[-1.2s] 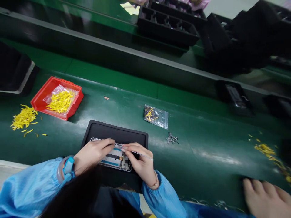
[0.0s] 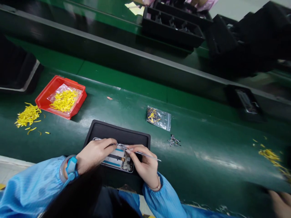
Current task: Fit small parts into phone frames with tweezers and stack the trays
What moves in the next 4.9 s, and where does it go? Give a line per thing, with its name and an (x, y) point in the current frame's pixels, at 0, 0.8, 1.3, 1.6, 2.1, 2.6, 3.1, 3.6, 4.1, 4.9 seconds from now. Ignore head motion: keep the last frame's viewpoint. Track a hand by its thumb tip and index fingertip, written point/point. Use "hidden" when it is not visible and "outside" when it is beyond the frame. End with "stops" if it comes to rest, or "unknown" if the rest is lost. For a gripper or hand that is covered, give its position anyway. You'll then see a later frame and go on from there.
silver tweezers: (141, 153) (138, 152) (138, 150) (139, 151) (159, 151) (141, 151) (138, 157) (157, 148) (158, 144) (158, 143)
left hand: (107, 146)/(116, 147) (106, 146)/(116, 148) (107, 148)/(117, 148) (109, 150)/(117, 147) (108, 148)/(117, 144) (109, 147)/(117, 145) (108, 146)/(116, 145) (112, 142)/(117, 144) (104, 144)/(118, 143) (107, 142)/(118, 143)
right hand: (129, 150)/(129, 152) (128, 148)/(124, 152) (127, 147)/(125, 150) (127, 148)/(126, 151) (145, 148)/(152, 150) (129, 148)/(130, 150) (127, 152)/(126, 154) (145, 144)/(152, 145) (149, 140)/(155, 140) (151, 140)/(153, 140)

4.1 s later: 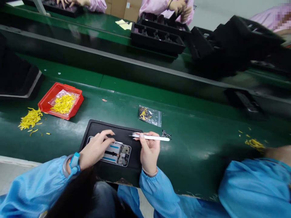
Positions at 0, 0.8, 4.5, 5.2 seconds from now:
silver tweezers: (149, 137) (149, 137) (174, 133) (168, 136)
right hand: (141, 134)/(146, 135) (142, 134)/(145, 135) (167, 139)/(166, 136) (165, 138)/(164, 138)

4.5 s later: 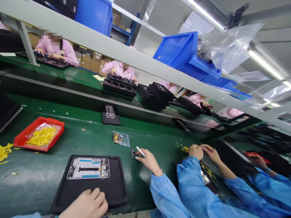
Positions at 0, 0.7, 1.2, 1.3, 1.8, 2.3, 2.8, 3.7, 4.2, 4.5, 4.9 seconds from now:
silver tweezers: (140, 152) (136, 155) (131, 154) (130, 154) (130, 154) (130, 153) (132, 152) (118, 169) (83, 153) (75, 135) (62, 122)
small flex cable part: hidden hidden hidden hidden hidden (123, 152) (123, 151) (108, 157) (78, 143) (61, 133) (40, 128)
right hand: (137, 158)/(136, 155) (135, 158)/(134, 157) (127, 156)/(127, 158) (126, 156)/(126, 157) (125, 155)/(125, 157) (125, 153)/(125, 156) (125, 152)/(126, 155) (118, 157)/(111, 157) (82, 146)/(75, 144) (73, 131)/(68, 132) (55, 125)/(54, 126)

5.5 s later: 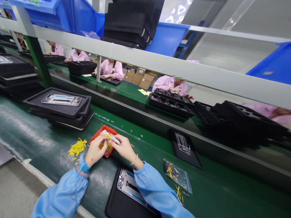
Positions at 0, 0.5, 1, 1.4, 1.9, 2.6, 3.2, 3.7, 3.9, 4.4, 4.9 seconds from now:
silver tweezers: (115, 140) (124, 139) (143, 158) (156, 189) (154, 195) (170, 191) (176, 204) (171, 204) (172, 205) (173, 209) (171, 213)
phone frame with blue strips: (135, 190) (135, 190) (135, 190) (139, 191) (136, 215) (139, 216) stops
small flex cable part: (108, 137) (105, 136) (130, 154) hidden hidden hidden (143, 195) stops
left hand: (106, 142)/(110, 142) (103, 139)/(106, 140) (127, 157)/(127, 155) (136, 177)/(136, 181) (137, 217)/outside (143, 202)/(145, 205) (141, 202)/(144, 208) (142, 200)/(142, 207) (142, 200)/(141, 208) (140, 202)/(142, 207) (141, 206)/(142, 210)
right hand: (110, 141)/(109, 143) (118, 138)/(117, 140) (134, 157)/(133, 158) (148, 188)/(147, 184) (155, 189)/(150, 187) (168, 191)/(162, 185) (176, 200)/(166, 202) (163, 204)/(163, 202) (162, 204)/(162, 203) (161, 206)/(163, 208) (159, 209)/(161, 211)

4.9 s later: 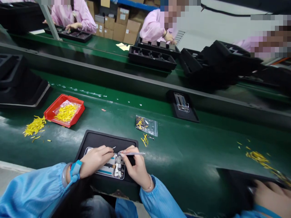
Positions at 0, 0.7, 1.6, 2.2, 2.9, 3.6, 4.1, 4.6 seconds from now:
silver tweezers: (132, 154) (150, 149) (128, 150) (127, 151) (126, 151) (127, 152) (133, 155) (122, 46)
left hand: (110, 155)/(113, 157) (115, 161)/(115, 156) (107, 152)/(109, 155) (108, 150)/(109, 154) (104, 154)/(108, 156) (104, 154)/(108, 156) (106, 155)/(110, 154) (100, 139)/(103, 136)
right hand: (123, 154)/(123, 155) (139, 147)/(140, 148) (120, 151)/(123, 149) (118, 152)/(119, 150) (118, 152)/(118, 151) (118, 153)/(118, 151) (126, 152)/(124, 150) (118, 48)/(110, 57)

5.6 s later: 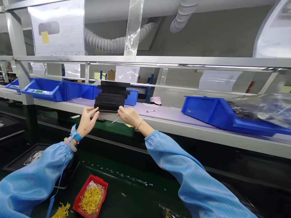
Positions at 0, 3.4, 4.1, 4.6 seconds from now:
silver tweezers: (118, 119) hidden outside outside
left hand: (98, 112)/(98, 109) outside outside outside
right hand: (117, 113)/(120, 115) outside outside outside

